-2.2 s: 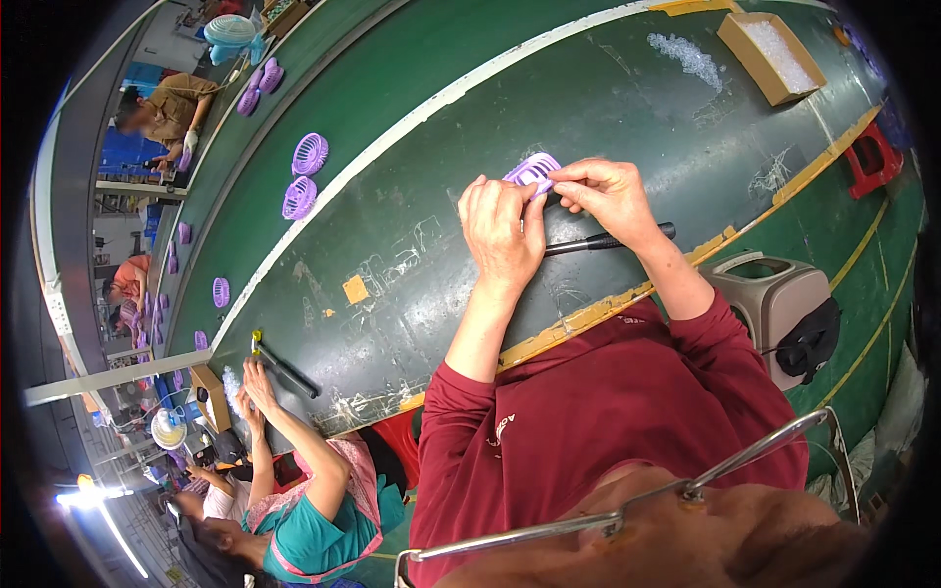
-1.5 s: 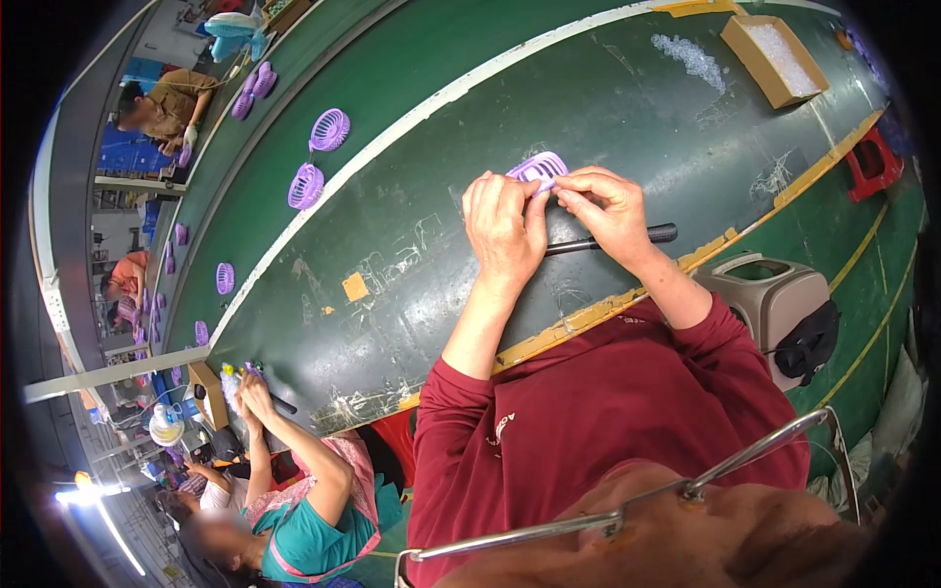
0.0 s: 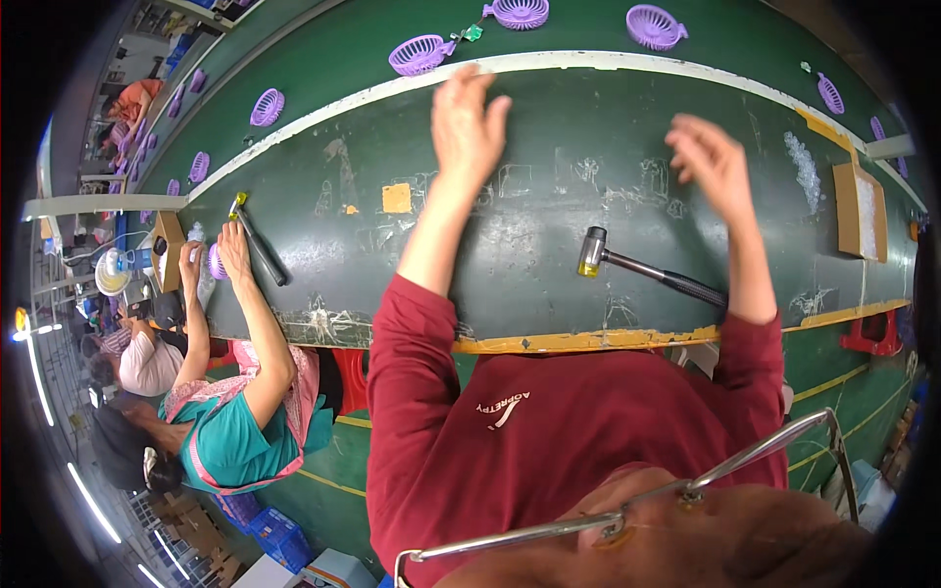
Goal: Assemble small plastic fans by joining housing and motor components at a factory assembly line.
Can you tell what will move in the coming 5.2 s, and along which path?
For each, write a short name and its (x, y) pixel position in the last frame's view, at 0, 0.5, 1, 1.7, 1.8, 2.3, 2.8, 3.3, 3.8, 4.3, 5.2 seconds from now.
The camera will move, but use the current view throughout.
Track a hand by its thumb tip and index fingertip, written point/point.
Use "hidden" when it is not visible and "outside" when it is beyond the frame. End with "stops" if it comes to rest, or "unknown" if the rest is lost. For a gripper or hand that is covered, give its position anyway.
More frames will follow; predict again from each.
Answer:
black mallet with yellow tip: (647, 270) (670, 240) (679, 238) stops
purple fan housing: (421, 56) (435, 44) (484, 227) (474, 228) (475, 227) (467, 228) (450, 233) (452, 229) (457, 244) (488, 251) (494, 232)
left hand: (502, 101)/(489, 76) (446, 68)/(435, 58) (495, 247)/(492, 217) (496, 240)/(490, 222) (493, 237)/(490, 223) (488, 223)/(492, 215) (488, 220)/(496, 212) (486, 218)/(492, 211) (504, 227)/(508, 230) (514, 225)/(524, 228) (477, 217)/(469, 214)
right hand: (674, 146)/(673, 120) (648, 237)/(657, 201) (561, 260)/(569, 233) (522, 237)/(505, 219) (521, 241)/(506, 223) (521, 235)/(505, 213) (520, 238)/(507, 216) (519, 232)/(500, 215) (519, 242)/(503, 222) (541, 231)/(541, 220) (666, 238)/(673, 218)

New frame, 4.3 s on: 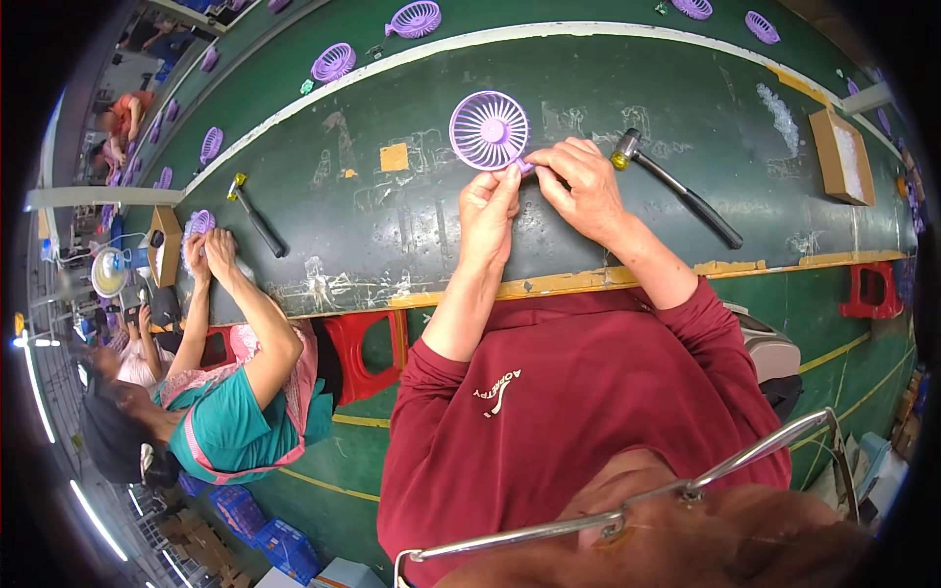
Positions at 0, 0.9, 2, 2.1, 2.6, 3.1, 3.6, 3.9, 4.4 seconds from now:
black mallet with yellow tip: (675, 184) (669, 179) (636, 210) stops
purple fan housing: (488, 131) (494, 132) (605, 91) (626, 96) (647, 95) (657, 95) stops
left hand: (509, 170)/(518, 173) (473, 165)/(466, 162) (540, 113)/(540, 105) (549, 105)/(547, 100) (575, 104)/(573, 98) (581, 108)/(581, 100) (600, 123)/(600, 112) (604, 125)/(607, 115) (609, 127)/(608, 117)
right hand: (535, 172)/(534, 160) (655, 183)/(659, 162) (665, 180)/(660, 168) (743, 148)/(741, 143) (787, 135)/(787, 129) (789, 137)/(788, 130) (731, 139)/(728, 132) (713, 148)/(711, 143) (679, 170)/(676, 167)

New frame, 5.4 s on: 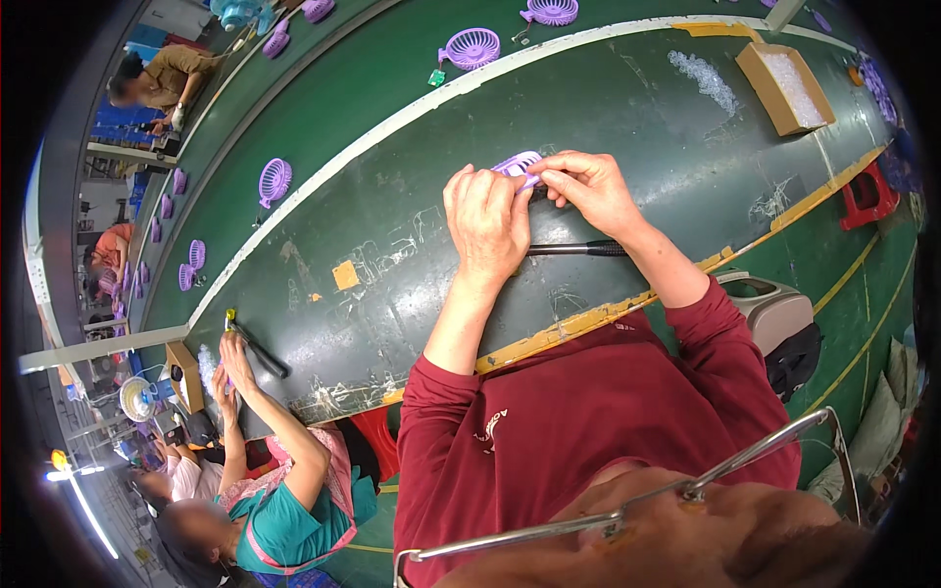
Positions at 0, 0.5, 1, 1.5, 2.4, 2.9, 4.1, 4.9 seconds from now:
purple fan housing: (518, 169) (508, 160) (429, 92) (310, 174) stops
purple fan housing: (551, 9) (551, 9) (551, 9) outside (369, 248) (345, 284) (341, 299) (346, 292)
left hand: (522, 189)/(518, 182) (519, 187)/(514, 181) (385, 110)/(390, 109) (422, 116)/(401, 104) (452, 249)/(413, 222) (450, 246)/(413, 225) (466, 253)/(463, 249) (445, 263)/(447, 249)
right hand: (540, 175)/(526, 170) (532, 182)/(523, 177) (580, 55)/(574, 35) (610, 11)/outside (447, 239)/(430, 226) (433, 225)/(445, 222) (437, 224)/(444, 221) (439, 230)/(442, 222)

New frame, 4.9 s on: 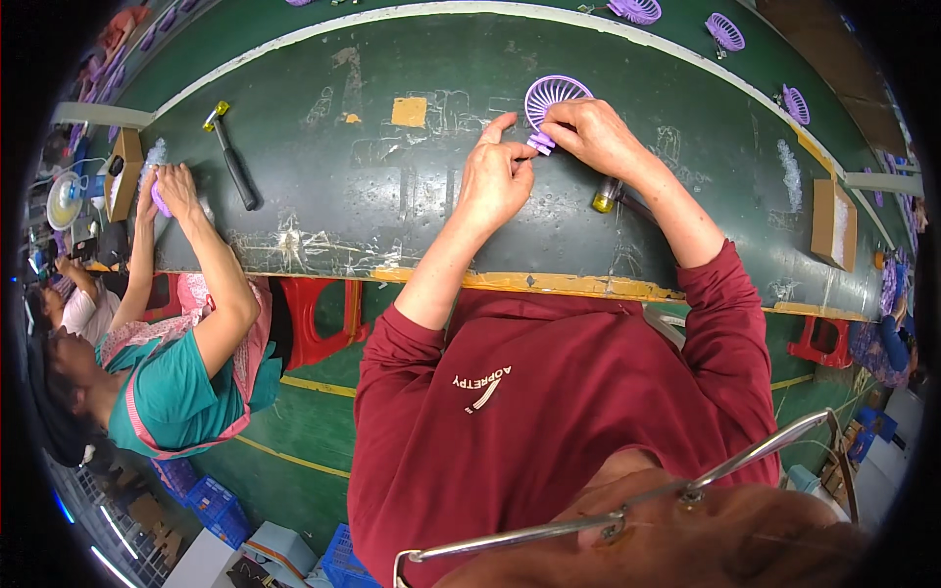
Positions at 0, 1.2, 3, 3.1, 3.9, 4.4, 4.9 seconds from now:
black mallet with yellow tip: (632, 204) (632, 204) (632, 204) (632, 204) (648, 219) (623, 196) (642, 238)
purple fan housing: (557, 106) (559, 105) (547, 95) (551, 97) (511, 77) (550, 145) (566, 115)
left hand: (522, 162)/(529, 151) (525, 159)/(536, 150) (559, 141)/(566, 140) (558, 143)/(564, 143) (477, 122)/(472, 113) (528, 191)/(538, 184) (544, 145)/(555, 136)
right hand: (543, 129)/(546, 124) (551, 120)/(550, 119) (574, 161)/(579, 140) (585, 155)/(584, 142) (646, 218)/(651, 199) (624, 210)/(619, 188) (641, 227)/(640, 212)

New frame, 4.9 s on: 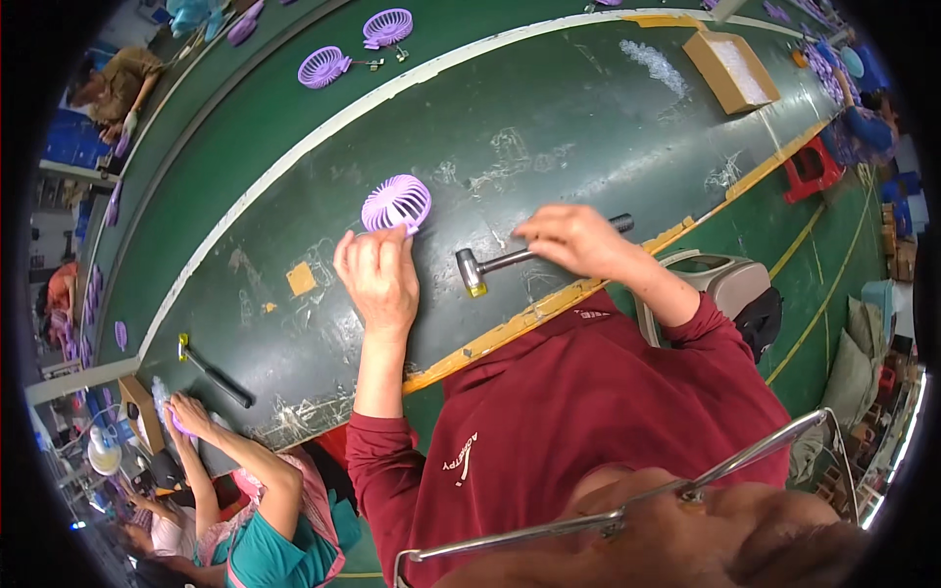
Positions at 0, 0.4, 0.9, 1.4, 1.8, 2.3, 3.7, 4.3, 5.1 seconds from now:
purple fan housing: (397, 206) (447, 179) (458, 182) (459, 178) (459, 175) (439, 183) outside stops
purple fan housing: (537, 0) (537, 0) (537, 0) (537, 0) (537, 0) (537, 0) hidden hidden outside
left hand: (403, 239)/(402, 229) (441, 199)/(433, 196) (460, 203)/(455, 200) (457, 198)/(451, 194) (460, 191)/(453, 184) (408, 175)/(401, 162) (361, 207)/(361, 193) (348, 228)/(344, 216) (357, 215)/(360, 199)
right hand: (533, 240)/(524, 227) (558, 168)/(558, 161) (482, 182)/(473, 172) (480, 193)/(471, 183) (473, 188)/(457, 175) (442, 162)/(436, 159) outside outside outside

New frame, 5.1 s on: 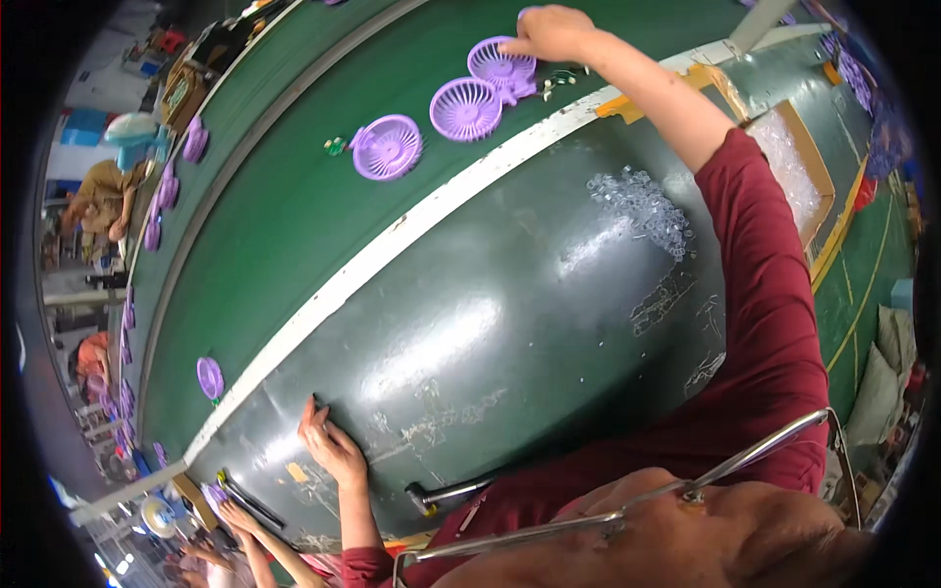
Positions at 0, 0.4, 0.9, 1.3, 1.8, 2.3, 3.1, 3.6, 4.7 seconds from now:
black mallet with yellow tip: (453, 491) (453, 491) (453, 491) (453, 491) (453, 491) (453, 491) (459, 478) (505, 430) (517, 438)
purple fan housing: (526, 18) (545, 37) (535, 58) (523, 83) (502, 130) (306, 398) (331, 407) (331, 407) (344, 413)
purple fan housing: (466, 109) (466, 109) (444, 131) (467, 121) (376, 190) (297, 450) (276, 464) stops
purple fan housing: (501, 62) (492, 85) (479, 101) (526, 97) (477, 184) (331, 418) (337, 424) (305, 456) (309, 458)
left hand: (324, 423)/(322, 409) (401, 322)/(375, 294) (443, 184)/(431, 169) (431, 159)/(440, 132) (384, 239)/(378, 229) (313, 461)/(300, 455) (361, 430)/(348, 427) (315, 466)/(308, 461) (379, 421)/(364, 408)
right hand: (510, 52)/(529, 39) (506, 75)/(521, 61) (507, 82)/(512, 73) (552, 87)/(560, 81) (499, 158)/(506, 141) (324, 392)/(321, 375) (466, 413)/(454, 400) (524, 380)/(527, 371) (393, 434)/(394, 428)

